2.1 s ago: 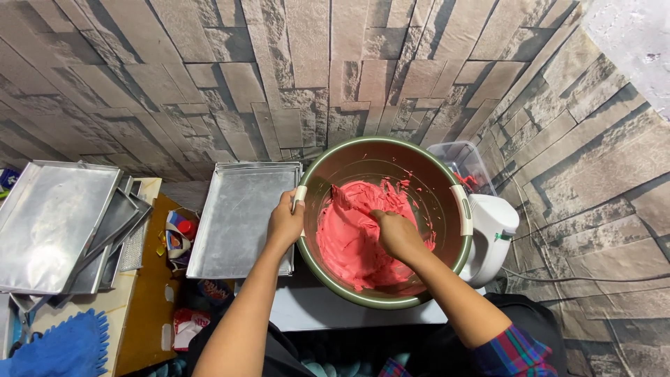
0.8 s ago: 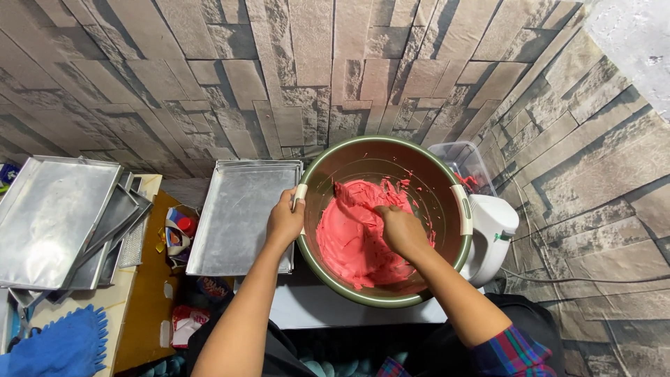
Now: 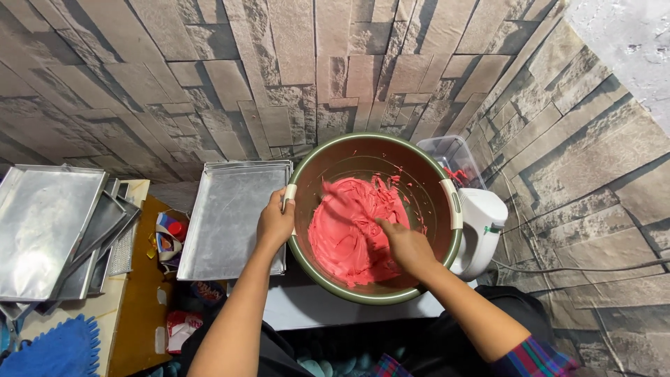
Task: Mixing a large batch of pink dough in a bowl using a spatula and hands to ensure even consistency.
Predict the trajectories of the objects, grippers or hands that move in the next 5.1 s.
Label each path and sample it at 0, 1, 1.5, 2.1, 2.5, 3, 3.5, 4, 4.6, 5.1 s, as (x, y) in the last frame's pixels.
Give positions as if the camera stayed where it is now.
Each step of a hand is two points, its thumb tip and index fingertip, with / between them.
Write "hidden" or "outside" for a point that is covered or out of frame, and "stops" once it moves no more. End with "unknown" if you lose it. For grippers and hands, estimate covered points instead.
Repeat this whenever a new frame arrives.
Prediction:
red spatula: (356, 212) (372, 206) (422, 239) (343, 231) (366, 212) (413, 233) (354, 250) (375, 225) (347, 213) (346, 237)
right hand: (395, 233)/(381, 219) (404, 227)/(395, 216) (432, 235)/(428, 235) (371, 236)/(365, 233) (387, 218)/(382, 218) (437, 234)/(434, 230) (391, 246)/(386, 242) (409, 222)/(400, 218) (383, 220)/(376, 214) (382, 239)/(375, 235)

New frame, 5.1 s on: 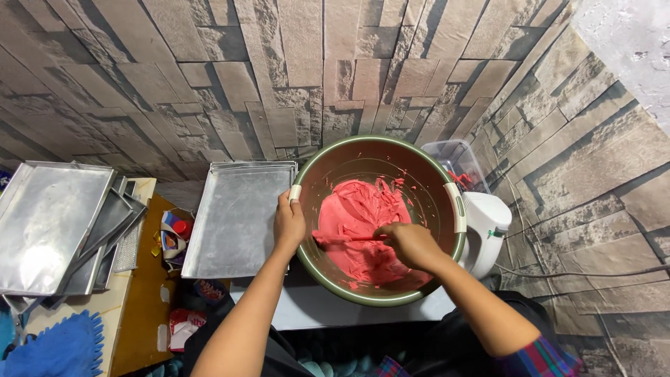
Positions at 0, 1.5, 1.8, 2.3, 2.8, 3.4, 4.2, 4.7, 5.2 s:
red spatula: (351, 239) (390, 255) (422, 247) (372, 260) (368, 202) (361, 245) (405, 214) (369, 231) (427, 229)
right hand: (386, 241)/(380, 237) (422, 250)/(416, 250) (432, 248)/(433, 241) (391, 263)/(385, 255) (394, 211)/(385, 205) (378, 246)/(373, 246) (426, 225)/(427, 224) (403, 227)/(395, 230) (444, 225)/(442, 226)

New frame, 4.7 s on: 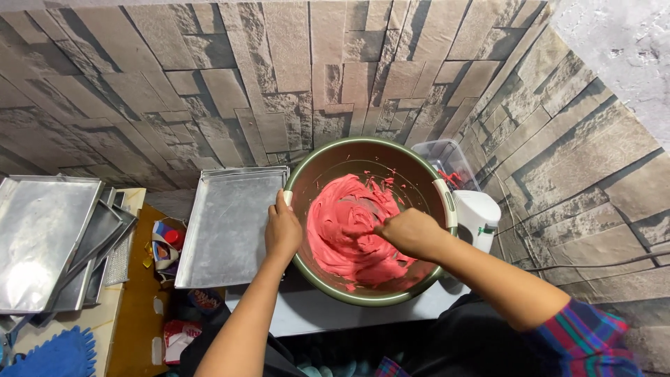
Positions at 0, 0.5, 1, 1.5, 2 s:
red spatula: (362, 232) (420, 228) (359, 254) (366, 229) (375, 215)
right hand: (396, 227)/(389, 230) (437, 224)/(434, 225) (374, 261)/(370, 251) (378, 232)/(375, 229) (390, 227)/(390, 229)

